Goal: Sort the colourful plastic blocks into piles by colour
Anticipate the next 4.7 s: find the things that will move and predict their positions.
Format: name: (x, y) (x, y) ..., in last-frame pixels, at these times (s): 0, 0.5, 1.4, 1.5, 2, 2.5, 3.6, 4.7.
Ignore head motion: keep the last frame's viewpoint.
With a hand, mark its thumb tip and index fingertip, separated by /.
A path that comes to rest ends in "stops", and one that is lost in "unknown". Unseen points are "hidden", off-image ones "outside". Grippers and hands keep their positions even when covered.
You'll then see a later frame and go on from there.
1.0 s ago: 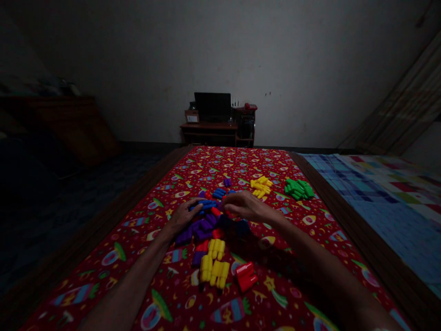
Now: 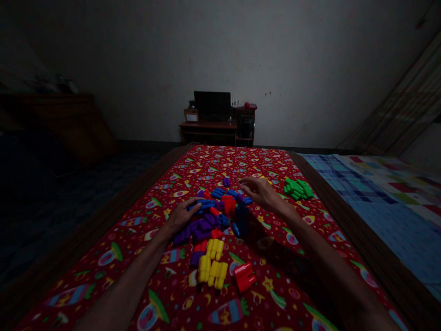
yellow plastic block: (215, 249) (240, 216) (266, 181) (266, 182) hidden hidden hidden hidden
yellow plastic block: (218, 275) (218, 275) (218, 275) (218, 275) (218, 275) (222, 217) hidden hidden
yellow plastic block: (205, 268) (201, 261) (216, 308) (216, 308) (216, 308) (216, 308) hidden (255, 184)
right hand: (242, 189)/(237, 187) (205, 267)/(203, 266) (264, 181)/(262, 177) (264, 183)/(262, 180) (225, 250)/(220, 243) (224, 220)/(219, 221) (202, 320)/(196, 310) (249, 184)/(246, 181)

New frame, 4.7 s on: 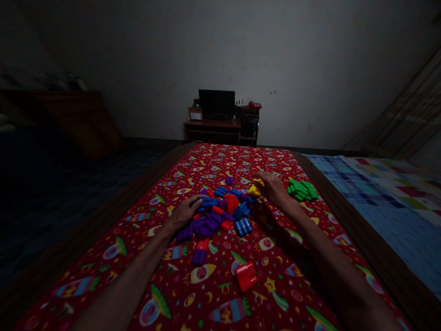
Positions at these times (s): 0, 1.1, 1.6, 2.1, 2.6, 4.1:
blue plastic block: hidden (308, 206) (321, 217) (325, 221) hidden hidden
blue plastic block: (243, 227) (243, 227) (243, 227) (241, 226) (316, 210) hidden
blue plastic block: hidden (192, 199) (194, 197) (199, 202) (195, 197) (299, 209)
left hand: (205, 200)/(208, 200) (200, 195)/(198, 191) (201, 196)/(201, 193) (206, 204)/(206, 199) (199, 199)/(201, 194) (218, 206)/(223, 202)
right hand: (252, 183)/(249, 181) (308, 207)/(304, 208) (321, 213)/(320, 206) (236, 233)/(238, 220) (309, 211)/(311, 201) (301, 214)/(301, 206)

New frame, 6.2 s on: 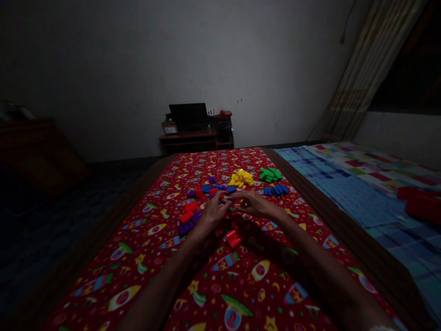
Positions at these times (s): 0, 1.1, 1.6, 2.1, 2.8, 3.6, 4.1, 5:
blue plastic block: hidden hidden (259, 195) (286, 188) hidden hidden hidden hidden
blue plastic block: hidden hidden hidden (208, 188) (243, 195) (277, 187) hidden hidden
blue plastic block: hidden hidden hidden hidden hidden (222, 187) (221, 184) (280, 185)
left hand: (233, 201)/(230, 194) (228, 206)/(233, 195) (234, 201)/(237, 198) (206, 194)/(212, 189) (243, 193)/(240, 202) (220, 190)/(222, 185) (224, 189)/(223, 182) (233, 193)/(235, 192)
right hand: (237, 206)/(229, 201) (278, 180)/(275, 184) (262, 195)/(259, 197) (287, 193)/(282, 190) (247, 198)/(240, 192) (277, 184)/(273, 185) (252, 195)/(246, 188) (278, 187)/(279, 184)

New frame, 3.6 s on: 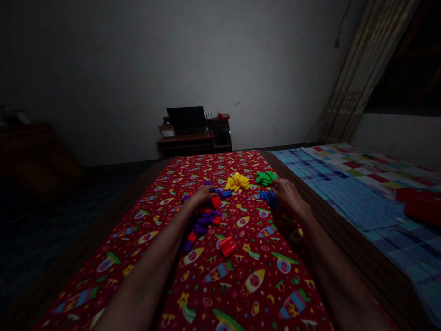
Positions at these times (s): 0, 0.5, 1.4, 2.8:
blue plastic block: (218, 191) (216, 189) (276, 189) hidden
left hand: (215, 195)/(218, 189) (218, 193)/(218, 186) (229, 198)/(231, 197) (182, 204)/(186, 200)
right hand: (273, 188)/(269, 189) (247, 200)/(241, 192) (274, 191)/(275, 188) unknown

